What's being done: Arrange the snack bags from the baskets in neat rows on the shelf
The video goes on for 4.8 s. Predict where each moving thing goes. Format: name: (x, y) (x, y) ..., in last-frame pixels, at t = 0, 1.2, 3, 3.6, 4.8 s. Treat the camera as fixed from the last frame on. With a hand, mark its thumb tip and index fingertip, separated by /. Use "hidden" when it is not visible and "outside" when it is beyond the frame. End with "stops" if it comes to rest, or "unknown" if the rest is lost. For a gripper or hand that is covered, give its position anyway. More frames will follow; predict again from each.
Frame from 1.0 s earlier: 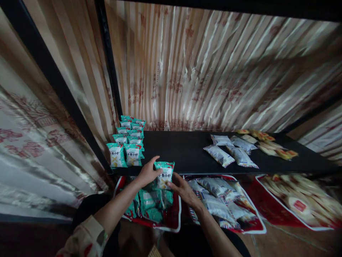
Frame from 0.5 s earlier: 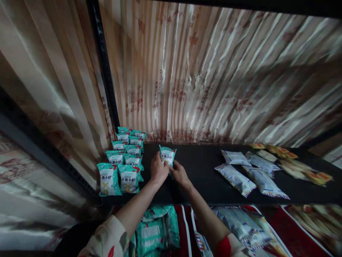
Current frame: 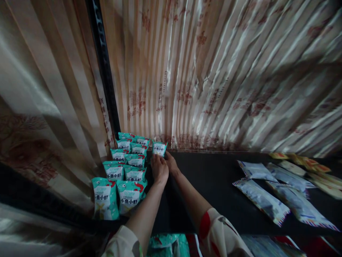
teal snack bag: hidden hidden outside outside (157, 158)
left hand: (161, 159)/(159, 155) (163, 165)/(162, 160) outside outside (158, 175)/(153, 164)

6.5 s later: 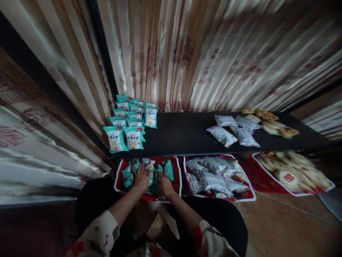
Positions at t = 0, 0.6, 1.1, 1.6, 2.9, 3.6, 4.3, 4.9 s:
teal snack bag: (153, 178) (160, 181) (171, 177) (175, 158) (167, 134) (151, 118) (151, 122) (151, 122)
left hand: (147, 176)/(152, 171) (152, 166)/(153, 169) (164, 161)/(162, 161) (160, 153)/(154, 147) (160, 140)/(161, 131) (153, 141)/(153, 131) (153, 145)/(154, 135) (132, 180)/(136, 174)
right hand: (158, 180)/(154, 173) (158, 185)/(158, 171) (170, 172)/(168, 164) (174, 160)/(170, 157) (168, 145)/(167, 141) (153, 129)/(154, 126) (155, 132)/(159, 126) (141, 182)/(141, 180)

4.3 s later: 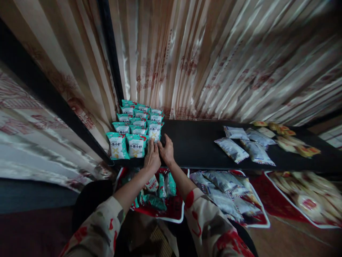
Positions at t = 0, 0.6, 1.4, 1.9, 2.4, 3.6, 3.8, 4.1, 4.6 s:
teal snack bag: hidden (133, 191) (138, 196) (143, 200) (167, 187) (157, 141) (157, 140) (157, 143) (157, 144)
left hand: (155, 155)/(157, 144) (131, 191)/(136, 184) unknown
right hand: (159, 141)/(163, 135) (140, 194)/(140, 192) (157, 193)/(156, 184) (148, 195)/(147, 183) (166, 183)/(162, 176) (157, 148)/(159, 140) (157, 148)/(158, 141) (157, 149)/(162, 141) (166, 186)/(164, 182)

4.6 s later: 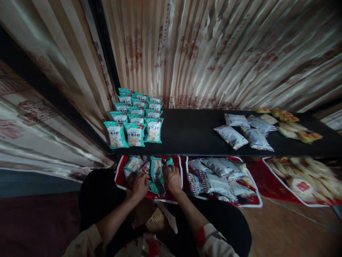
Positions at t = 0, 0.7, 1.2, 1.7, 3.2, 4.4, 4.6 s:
teal snack bag: (133, 166) (136, 168) (138, 170) (161, 173) (157, 138) (154, 135) (155, 136)
right hand: (165, 172)/(163, 168) (148, 174)/(143, 172) (143, 174)/(142, 176) (164, 182)/(162, 175) (158, 143)/(161, 135) (155, 139)/(160, 134) (156, 140)/(160, 134)

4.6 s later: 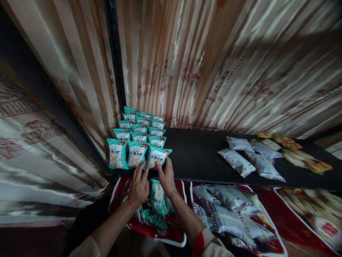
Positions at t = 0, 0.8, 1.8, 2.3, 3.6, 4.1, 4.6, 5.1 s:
teal snack bag: hidden hidden (174, 198) (172, 196) (190, 141) (175, 128) (171, 126) (170, 126)
left hand: (144, 178)/(150, 165) (145, 179)/(150, 167) (164, 210)/(169, 206) (157, 207)/(163, 205) (188, 154)/(184, 144) (179, 138)/(176, 133) (175, 135)/(172, 131) (175, 137)/(173, 133)
right hand: (159, 162)/(163, 155) (156, 162)/(162, 154) (178, 202)/(174, 188) (178, 201)/(173, 191) (193, 148)/(193, 142) (178, 133)/(180, 129) (174, 130)/(174, 125) (174, 128)/(175, 125)

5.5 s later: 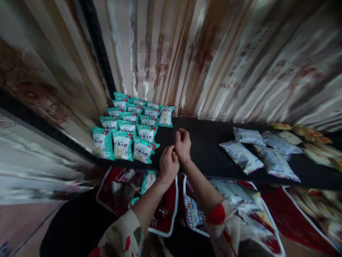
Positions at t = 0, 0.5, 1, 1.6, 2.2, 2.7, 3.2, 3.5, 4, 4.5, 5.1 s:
teal snack bag: (149, 181) (148, 188) (147, 195) (162, 208) (177, 149) (172, 132) (167, 126) (169, 124) (166, 125) (165, 125) (164, 127)
left hand: (172, 154)/(174, 147) (138, 209)/(141, 205) (138, 201)/(140, 198) (162, 207)/(162, 205) (168, 179)/(176, 164) (169, 155)/(172, 143) (168, 150)/(170, 138) (166, 150)/(168, 140) (165, 152)/(167, 143) (166, 152)/(168, 143) (136, 204)/(141, 206)
right hand: (177, 134)/(177, 131) (152, 211)/(148, 208) (154, 207)/(150, 196) (167, 225)/(164, 210) (180, 158)/(179, 155) (174, 137)/(173, 137) (171, 129)/(171, 131) (173, 127)/(173, 128) (168, 129)/(170, 129) (171, 125)/(173, 121) (147, 209)/(145, 202)

